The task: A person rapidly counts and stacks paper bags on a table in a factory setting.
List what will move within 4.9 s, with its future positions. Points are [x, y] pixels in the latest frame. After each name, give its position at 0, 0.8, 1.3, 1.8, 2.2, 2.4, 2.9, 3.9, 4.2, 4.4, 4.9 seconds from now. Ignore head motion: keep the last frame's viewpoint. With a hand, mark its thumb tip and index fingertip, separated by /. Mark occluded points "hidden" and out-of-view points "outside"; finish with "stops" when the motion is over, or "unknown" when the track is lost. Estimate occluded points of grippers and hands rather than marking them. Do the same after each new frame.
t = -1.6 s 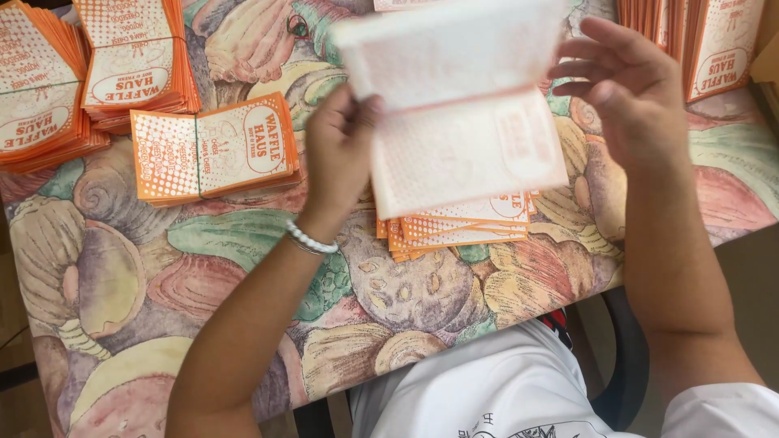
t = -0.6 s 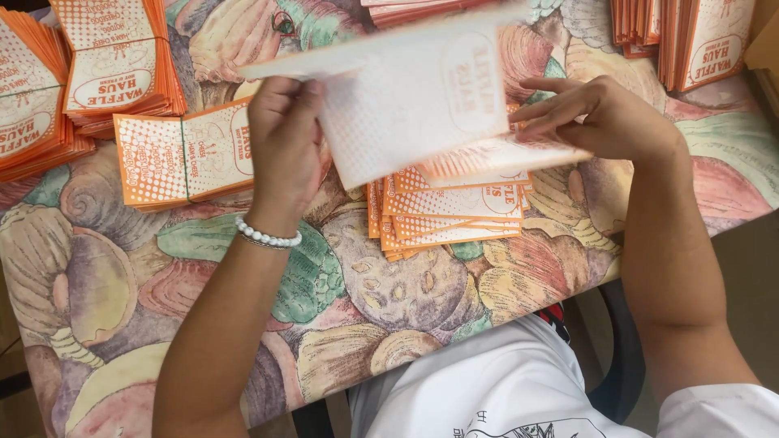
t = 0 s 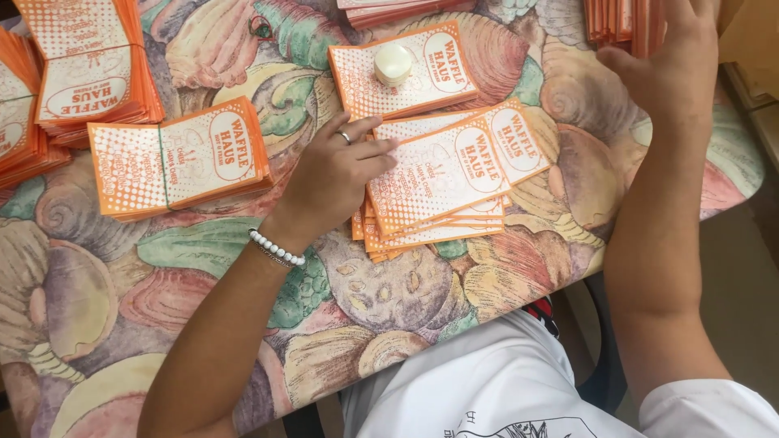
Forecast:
orange and white Waffle Haus paper bag: [436, 174] [439, 201] [439, 201] hidden hidden hidden hidden hidden hidden hidden hidden
orange and white Waffle Haus paper bag: hidden [470, 116] [435, 131] [440, 132] [287, 80] [253, 70] [433, 129] [370, 85] [436, 148] [441, 183] [436, 196]
left hand: [376, 160]/[394, 164] [400, 152]/[396, 106] [366, 124]/[370, 120] [366, 125]/[373, 122] [234, 55]/[235, 57] [155, 42]/[167, 39] [362, 117]/[368, 119] [280, 83]/[283, 101] [380, 166]/[398, 162] [379, 175]/[397, 186] [413, 153]/[401, 89]
right hand: [600, 51]/outside [504, 123]/[515, 118] [561, 160]/[525, 38] [495, 110]/[515, 54] [514, 99]/[520, 74] [491, 129]/[490, 134] [494, 112]/[499, 66] [550, 109]/[491, 104] [624, 14]/[647, 20] [662, 22]/[669, 33] [464, 138]/[485, 122]

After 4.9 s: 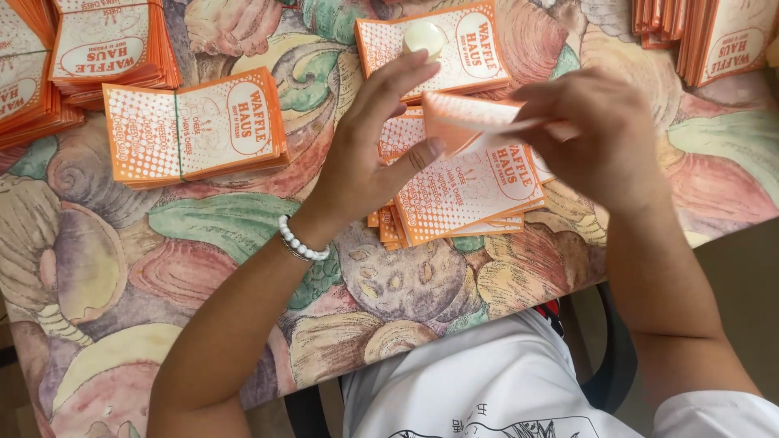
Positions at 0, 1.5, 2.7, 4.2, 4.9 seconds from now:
orange and white Waffle Haus paper bag: [481, 122] [458, 93] [338, 77] [470, 199] hidden
orange and white Waffle Haus paper bag: hidden hidden hidden [478, 139] [469, 115]
left hand: [444, 141]/[438, 70] [364, 80]/[368, 83] [274, 42]/[275, 81] [449, 165]/[449, 91] [399, 108]/[406, 90]
right hand: [496, 129]/[520, 114] [540, 81]/[547, 60] [550, 92]/[565, 65] [514, 126]/[510, 130] [520, 90]/[546, 53]

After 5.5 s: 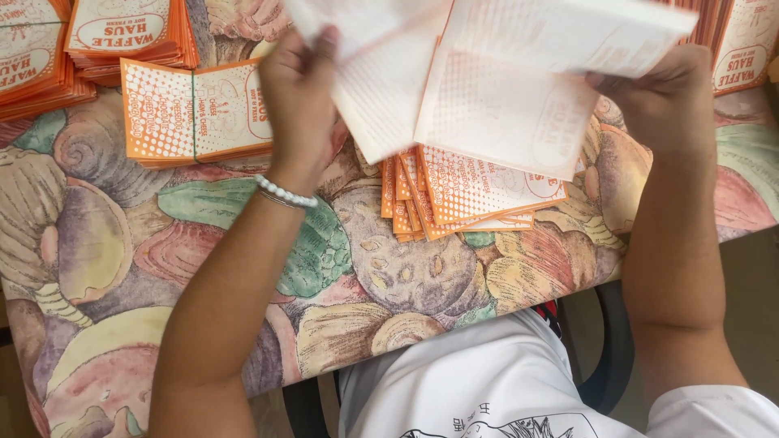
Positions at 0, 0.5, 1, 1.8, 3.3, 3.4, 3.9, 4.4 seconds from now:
orange and white Waffle Haus paper bag: [377, 61] [452, 74] [499, 99] [503, 157] hidden hidden hidden hidden
orange and white Waffle Haus paper bag: hidden hidden hidden hidden [496, 101] [495, 99] [364, 54] [477, 88]
left hand: [336, 31]/[324, 69] [379, 45]/[379, 63] [412, 77]/[382, 112] [418, 139]/[455, 144] [420, 96]/[421, 77] [416, 91]/[413, 85] [315, 27]/[306, 35] [396, 72]/[392, 64]
right hand: [583, 78]/[583, 59] [607, 82]/[598, 17] [563, 79]/[573, 45] [685, 16]/[717, 29] [565, 84]/[579, 42] [568, 86]/[576, 53] [588, 89]/[580, 80] [617, 81]/[624, 24]

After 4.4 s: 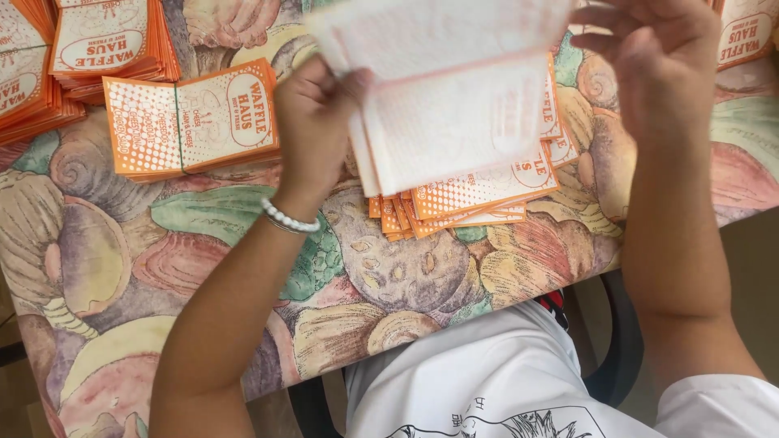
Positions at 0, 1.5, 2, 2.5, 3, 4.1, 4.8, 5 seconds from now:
orange and white Waffle Haus paper bag: [448, 83] [481, 134] [468, 171] hidden hidden hidden hidden hidden
orange and white Waffle Haus paper bag: hidden hidden [521, 81] [473, 105] [474, 103] [473, 109] [378, 54] [495, 100]
left hand: [368, 72]/[364, 64] [447, 168]/[470, 142] [432, 131]/[424, 77] [407, 96]/[406, 90] [387, 82]/[392, 72] [392, 99]/[395, 107] [306, 49]/[294, 14] [389, 105]/[414, 95]
right hand: [601, 63]/[602, 4] [726, 22]/[734, 51] [562, 88]/[585, 73] [563, 114]/[576, 14] [549, 69]/[556, 41] [540, 81]/[553, 42] [584, 85]/[559, 65] [720, 56]/outside

